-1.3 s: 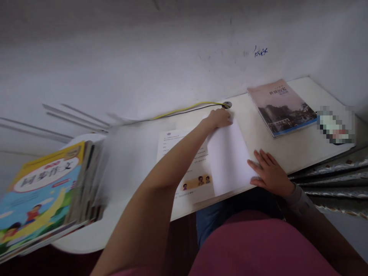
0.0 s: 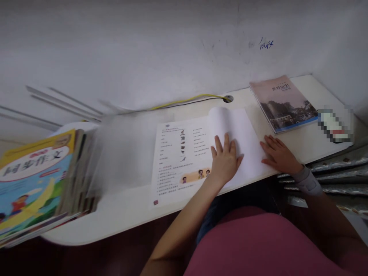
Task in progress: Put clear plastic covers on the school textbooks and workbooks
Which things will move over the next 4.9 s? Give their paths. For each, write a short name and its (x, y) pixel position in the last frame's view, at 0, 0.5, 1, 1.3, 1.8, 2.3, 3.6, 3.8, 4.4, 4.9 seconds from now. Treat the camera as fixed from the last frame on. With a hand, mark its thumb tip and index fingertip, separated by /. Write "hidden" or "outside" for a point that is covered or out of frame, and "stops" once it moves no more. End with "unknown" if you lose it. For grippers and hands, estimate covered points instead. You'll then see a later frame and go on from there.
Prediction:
white encyclopedia book with pumpkin house picture: (209, 157) (210, 155) (212, 153) (212, 154) (212, 154) (209, 153) (242, 144) (244, 145) (241, 145) (240, 144)
clear plastic book cover: (212, 156) (212, 155) (212, 153) (212, 154) (212, 155) (210, 158) (254, 140) stops
left hand: (240, 156)/(233, 142) (239, 162)/(233, 146) (248, 161)/(240, 141) (253, 159)/(243, 140) (177, 157)/(169, 148) (157, 160)/(159, 157) (245, 144)/(235, 128) (248, 146)/(238, 130) (265, 176)/(260, 151) (256, 172)/(263, 165)
right hand: (261, 161)/(260, 144) (261, 161)/(260, 144) (261, 162)/(260, 142) (261, 163)/(260, 143) (258, 162)/(255, 147) (223, 192)/(214, 174) (266, 131)/(264, 114) unknown

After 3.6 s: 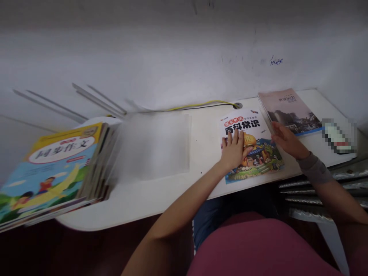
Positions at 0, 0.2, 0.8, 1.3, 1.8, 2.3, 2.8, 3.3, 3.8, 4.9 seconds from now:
white encyclopedia book with pumpkin house picture: (250, 148) (251, 149) (248, 147) (249, 144) (248, 145) (248, 147) (246, 147) (244, 145) (244, 147) (244, 141)
clear plastic book cover: (260, 145) (259, 145) (258, 146) (260, 145) (259, 146) (258, 145) (256, 145) (251, 145) (249, 146) (245, 140)
left hand: (252, 148)/(243, 133) (254, 150)/(246, 134) (270, 180)/(266, 156) (262, 174)/(269, 168) (271, 175)/(279, 165) (271, 177)/(280, 167) (280, 186)/(281, 169) (284, 188)/(282, 165) (284, 183)/(282, 166) (226, 154)/(222, 145)

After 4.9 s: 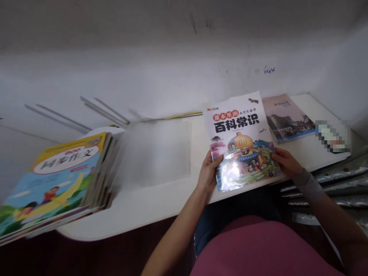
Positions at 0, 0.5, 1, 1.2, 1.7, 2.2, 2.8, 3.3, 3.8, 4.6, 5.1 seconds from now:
white encyclopedia book with pumpkin house picture: (241, 142) (243, 156) (276, 123) (288, 114) (285, 118) stops
clear plastic book cover: (243, 142) (244, 156) (278, 123) (288, 114) (286, 118) (285, 119) stops
clear plastic book cover: hidden hidden hidden hidden hidden hidden (153, 155) (162, 149) (220, 150) (216, 159) (216, 159)
yellow and blue composition workbook: (56, 180) (56, 180) (56, 180) (56, 180) (56, 180) (56, 180) (56, 180) (56, 180) (56, 180) (62, 179) (66, 178)
left hand: (225, 157)/(221, 149) (230, 167)/(226, 159) (265, 135)/(260, 126) (278, 119)/(277, 116) (272, 130)/(270, 120) unknown
right hand: (270, 154)/(262, 150) (268, 154)/(265, 148) (302, 129)/(299, 126) (308, 115)/(309, 115) (305, 117)/(304, 117) (303, 114)/(301, 114) (231, 165)/(229, 151) (203, 178)/(208, 150) (266, 162)/(258, 155) (259, 175)/(255, 166) (258, 175)/(254, 169)

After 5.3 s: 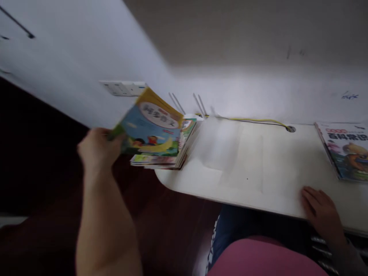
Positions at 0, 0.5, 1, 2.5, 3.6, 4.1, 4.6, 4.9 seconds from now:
clear plastic book cover: (263, 165) (263, 165) (263, 165) (263, 165) (263, 165) (263, 165) (250, 160) (251, 161)
yellow and blue composition workbook: (149, 126) (272, 144) (287, 160) (244, 156) (241, 158) (252, 160) (243, 160) (247, 160)
left hand: (127, 136)/(114, 141) (241, 160)/(236, 162) (268, 184)/(263, 166) (220, 160)/(223, 152) (210, 155)/(210, 146) (298, 195)/(299, 170) (282, 191)/(280, 174) (291, 195)/(288, 177)
right hand: (304, 201)/(300, 193) (271, 199)/(277, 177) (294, 184)/(296, 172) (225, 174)/(221, 160) (228, 173)/(227, 172) (292, 187)/(288, 183) (287, 196)/(289, 180) (291, 195)/(292, 179)

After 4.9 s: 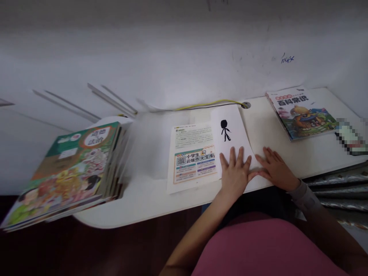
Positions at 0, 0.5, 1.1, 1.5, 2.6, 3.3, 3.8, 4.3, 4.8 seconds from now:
clear plastic book cover: (212, 153) (214, 152) (212, 152) (213, 152) (215, 152) (218, 147) stops
left hand: (256, 173)/(251, 156) (260, 173)/(256, 156) (244, 145)/(243, 132) (231, 119)/(228, 122) (193, 160)/(185, 149) (177, 164)/(160, 153) (180, 164)/(162, 153) (195, 157)/(184, 145) (181, 164)/(168, 152)
right hand: (257, 172)/(255, 156) (260, 168)/(258, 154) (258, 170)/(255, 157) (257, 170)/(254, 157) (255, 167)/(251, 157) (229, 186)/(226, 164) (232, 182)/(229, 162) stops

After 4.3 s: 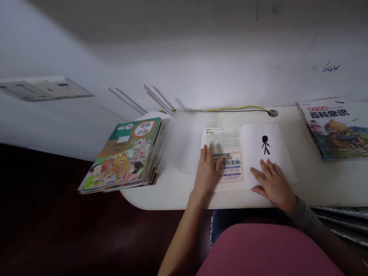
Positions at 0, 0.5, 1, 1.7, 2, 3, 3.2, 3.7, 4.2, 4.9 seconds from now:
yellow and blue composition workbook: (241, 156) (240, 157) (243, 156) (246, 156) (246, 156) (246, 154) (246, 154) (248, 154) stops
left hand: (220, 159)/(212, 146) (206, 163)/(197, 150) (209, 163)/(200, 150) (211, 163)/(202, 150) (217, 162)/(209, 150) (214, 165)/(203, 153) (215, 165)/(204, 152) (218, 167)/(210, 152) (220, 168)/(213, 153) (213, 164)/(211, 155)
right hand: (252, 189)/(251, 170) (253, 189)/(251, 169) (256, 189)/(255, 169) (263, 185)/(260, 168) (259, 187)/(259, 168) (258, 184)/(256, 168) (259, 185)/(257, 169) (262, 184)/(259, 169) (263, 186)/(261, 169) (253, 181)/(250, 170)

